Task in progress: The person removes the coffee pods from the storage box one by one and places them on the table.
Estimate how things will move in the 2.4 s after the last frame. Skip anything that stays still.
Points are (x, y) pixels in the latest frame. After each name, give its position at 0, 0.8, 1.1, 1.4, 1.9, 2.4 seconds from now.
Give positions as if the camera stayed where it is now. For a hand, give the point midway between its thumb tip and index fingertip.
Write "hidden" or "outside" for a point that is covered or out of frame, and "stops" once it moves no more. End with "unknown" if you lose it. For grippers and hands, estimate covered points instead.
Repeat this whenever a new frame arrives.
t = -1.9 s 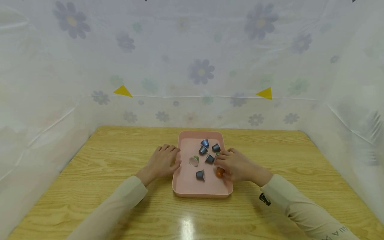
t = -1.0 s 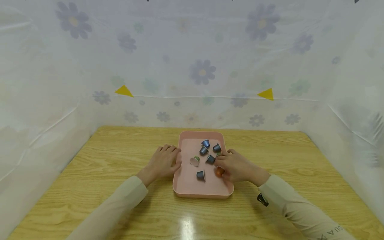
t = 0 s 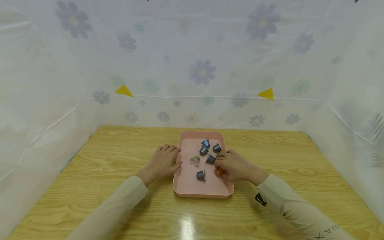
orange coffee pod: (220, 171) (220, 168) (221, 166) (224, 163) (229, 157) (236, 155)
right hand: (220, 172) (220, 170) (220, 168) (222, 165) (227, 159) (235, 155)

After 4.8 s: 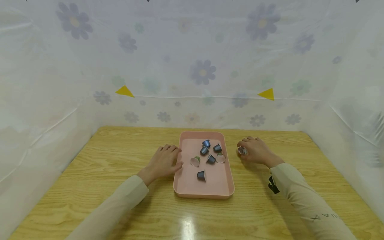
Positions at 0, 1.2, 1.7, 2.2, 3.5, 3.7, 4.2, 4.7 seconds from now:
right hand: (241, 152) (229, 152) (222, 156) (215, 158) (209, 161) stops

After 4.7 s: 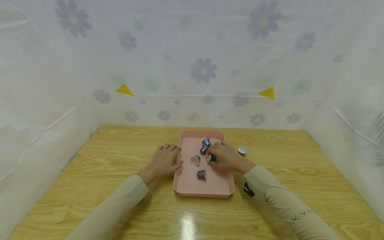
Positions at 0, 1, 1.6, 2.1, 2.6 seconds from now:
dark coffee pod: (211, 157) (214, 154) (221, 149) (230, 147) (240, 145)
right hand: (209, 159) (214, 154) (221, 150) (230, 147) (239, 147)

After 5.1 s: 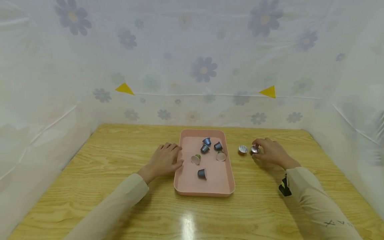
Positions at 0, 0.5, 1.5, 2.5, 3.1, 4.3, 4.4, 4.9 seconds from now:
right hand: (255, 151) (254, 148) (240, 150) (225, 149) (223, 147) (218, 154) stops

